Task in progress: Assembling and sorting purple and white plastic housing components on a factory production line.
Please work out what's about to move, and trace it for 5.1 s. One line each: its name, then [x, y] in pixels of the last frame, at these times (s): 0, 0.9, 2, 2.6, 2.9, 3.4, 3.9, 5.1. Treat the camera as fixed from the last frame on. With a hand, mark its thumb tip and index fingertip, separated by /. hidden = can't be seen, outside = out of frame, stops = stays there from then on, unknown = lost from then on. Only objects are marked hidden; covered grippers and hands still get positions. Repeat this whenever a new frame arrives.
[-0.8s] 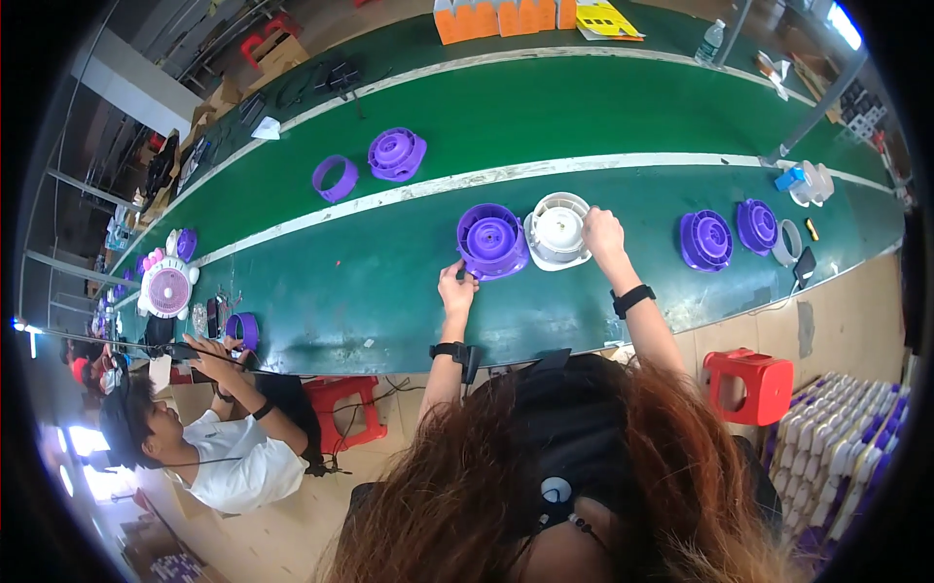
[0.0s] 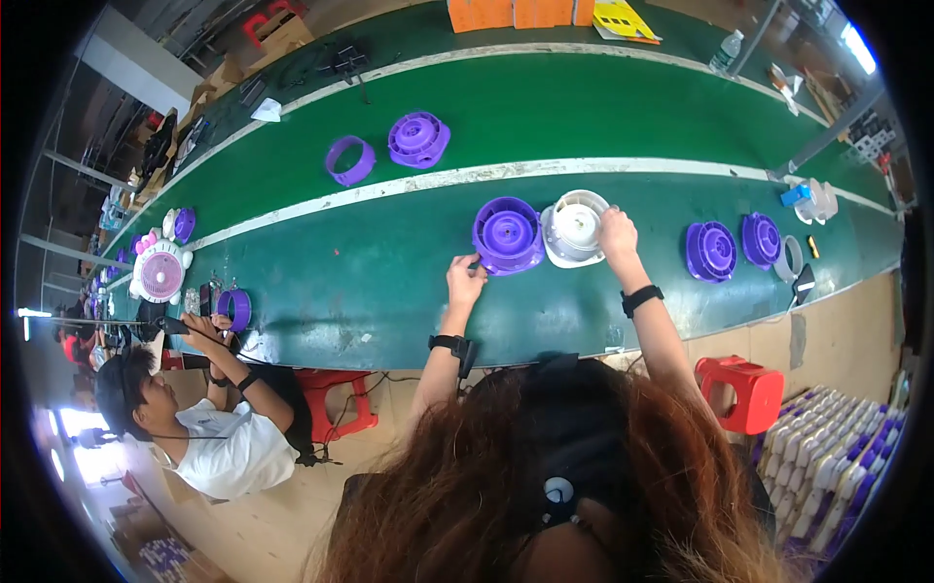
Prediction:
purple plastic ring: [349, 159] [349, 159] [358, 160] [430, 241] [444, 250] stops
purple housing base: [417, 140] [417, 140] [426, 154] [426, 244] [435, 255] [438, 255] [442, 255] [446, 254]
purple housing with ring: [508, 236] [579, 214] stops
white housing with ring: [575, 227] [640, 214] stops
left hand: [482, 265]/[478, 254] [428, 197]/[400, 182] [382, 197]/[372, 195] [447, 280]/[437, 271] [463, 280]/[451, 271] [437, 254]/[427, 241] [436, 252]/[427, 241] [439, 250]/[439, 250]
right hand: [608, 223]/[609, 220] [543, 199]/[541, 180] [463, 179]/[472, 170] [506, 234]/[506, 228] [486, 238]/[487, 228] [482, 228]/[485, 222] [481, 227]/[490, 228] [492, 234]/[497, 233]

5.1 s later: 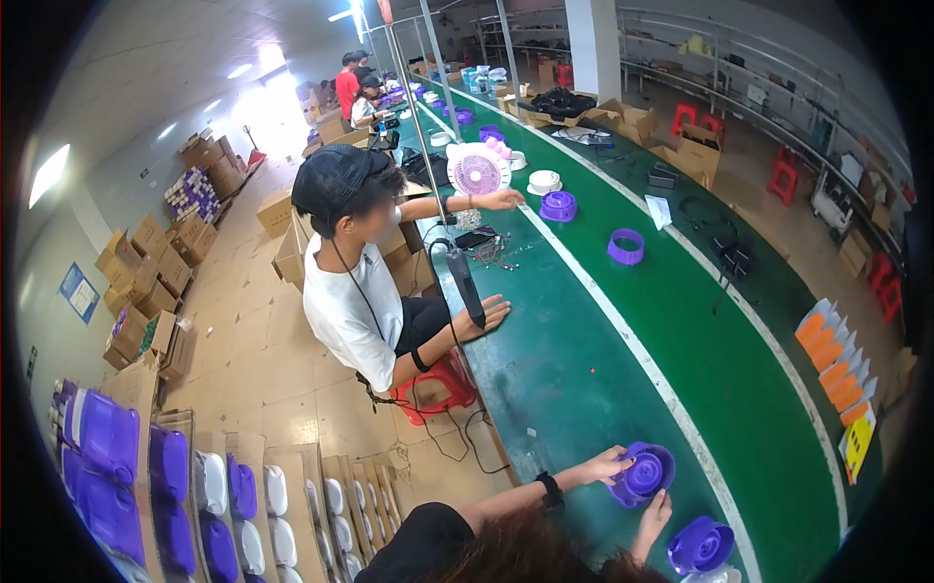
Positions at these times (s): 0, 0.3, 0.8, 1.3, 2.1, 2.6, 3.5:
purple plastic ring: [645, 471] [658, 479] [668, 489] [643, 502] hidden hidden hidden
purple housing base: [641, 475] [654, 483] [665, 492] [641, 507] hidden hidden hidden
left hand: [633, 459]/[629, 454] [647, 466]/[642, 461] [654, 477]/[649, 470] [476, 471]/[489, 486] [328, 399]/[333, 398] [294, 404]/[298, 410] [302, 423]/[304, 421]
right hand: [660, 491]/[659, 491] [666, 510]/[680, 502] [642, 524]/[653, 509] [529, 494]/[525, 482] [389, 439]/[400, 442] [268, 349]/[275, 354] [294, 342]/[299, 349]

